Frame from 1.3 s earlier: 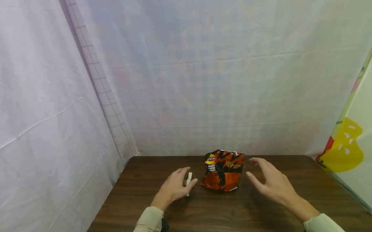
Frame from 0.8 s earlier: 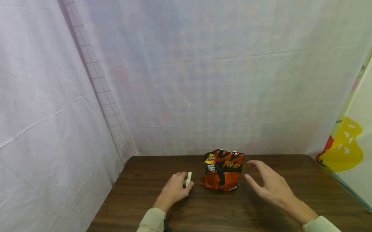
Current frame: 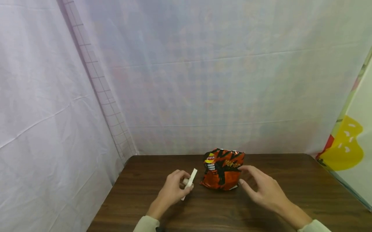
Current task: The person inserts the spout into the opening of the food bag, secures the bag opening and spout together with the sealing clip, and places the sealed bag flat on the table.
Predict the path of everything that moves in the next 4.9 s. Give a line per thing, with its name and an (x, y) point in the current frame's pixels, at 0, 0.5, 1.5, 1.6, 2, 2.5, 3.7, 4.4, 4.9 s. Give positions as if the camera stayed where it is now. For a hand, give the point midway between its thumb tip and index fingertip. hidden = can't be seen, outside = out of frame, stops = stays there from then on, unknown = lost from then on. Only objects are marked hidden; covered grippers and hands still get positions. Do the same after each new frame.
white hinged sealing clip: (189, 184) (201, 188) (215, 198) (215, 198) (214, 197) (215, 198) (213, 197) (210, 200) (210, 202)
small cream capped spout: (185, 182) (195, 187) (210, 195) (210, 195) (212, 191) (209, 193) (207, 192) (206, 190) (207, 193)
left hand: (196, 181) (206, 189) (219, 197) (220, 196) (220, 194) (219, 192) (217, 190) (215, 188) (218, 191)
right hand: (243, 173) (237, 176) (231, 190) (231, 190) (231, 192) (229, 194) (230, 195) (227, 210) (228, 210)

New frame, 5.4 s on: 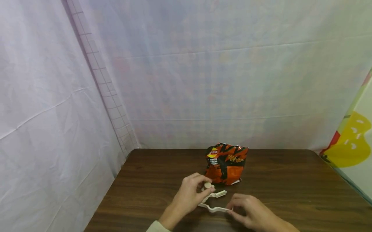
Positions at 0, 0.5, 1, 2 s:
small cream capped spout: (208, 186) (206, 182) (205, 178) (204, 169)
left hand: (218, 184) (215, 180) (214, 177) (211, 166)
right hand: (231, 209) (232, 213) (233, 215) (235, 182)

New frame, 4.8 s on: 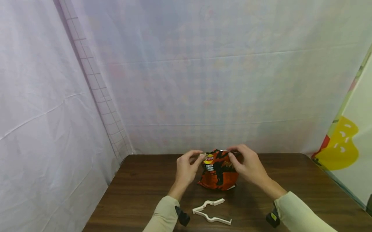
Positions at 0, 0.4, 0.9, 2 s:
right hand: (232, 151) (221, 149) (215, 152) (215, 157)

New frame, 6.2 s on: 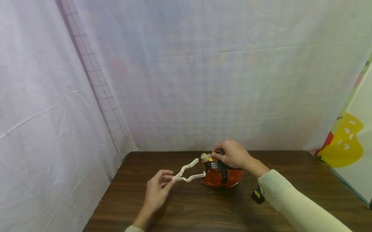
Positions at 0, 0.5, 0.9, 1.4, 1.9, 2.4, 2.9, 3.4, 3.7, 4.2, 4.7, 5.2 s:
white hinged sealing clip: (188, 173) (196, 167) (200, 167) (204, 165) (205, 162) (205, 161) (206, 162) (206, 162) (207, 161) stops
left hand: (180, 175) (188, 171) (193, 169) (197, 167) (200, 166) (201, 165) (202, 165) (203, 165) (204, 166) (204, 165) stops

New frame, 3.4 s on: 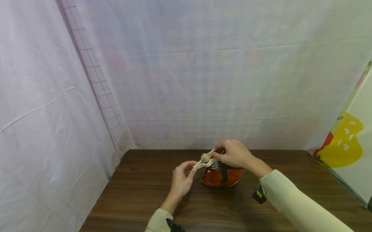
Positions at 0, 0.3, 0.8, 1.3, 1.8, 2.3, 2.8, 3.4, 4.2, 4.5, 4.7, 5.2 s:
left hand: (203, 164) (204, 165) (204, 164) (207, 164) (207, 164) (207, 164) (207, 164) (207, 165) (208, 166) (209, 167) (211, 166) (214, 165)
right hand: (217, 154) (216, 152) (218, 150) (220, 151) (220, 150) (222, 149) (222, 149) (222, 145) (222, 148) stops

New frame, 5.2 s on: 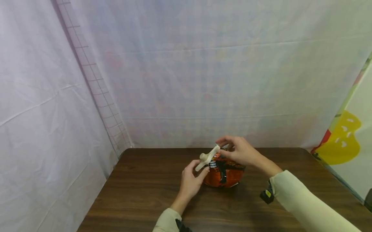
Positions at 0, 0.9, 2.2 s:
right hand: (220, 146) (240, 161) (245, 169)

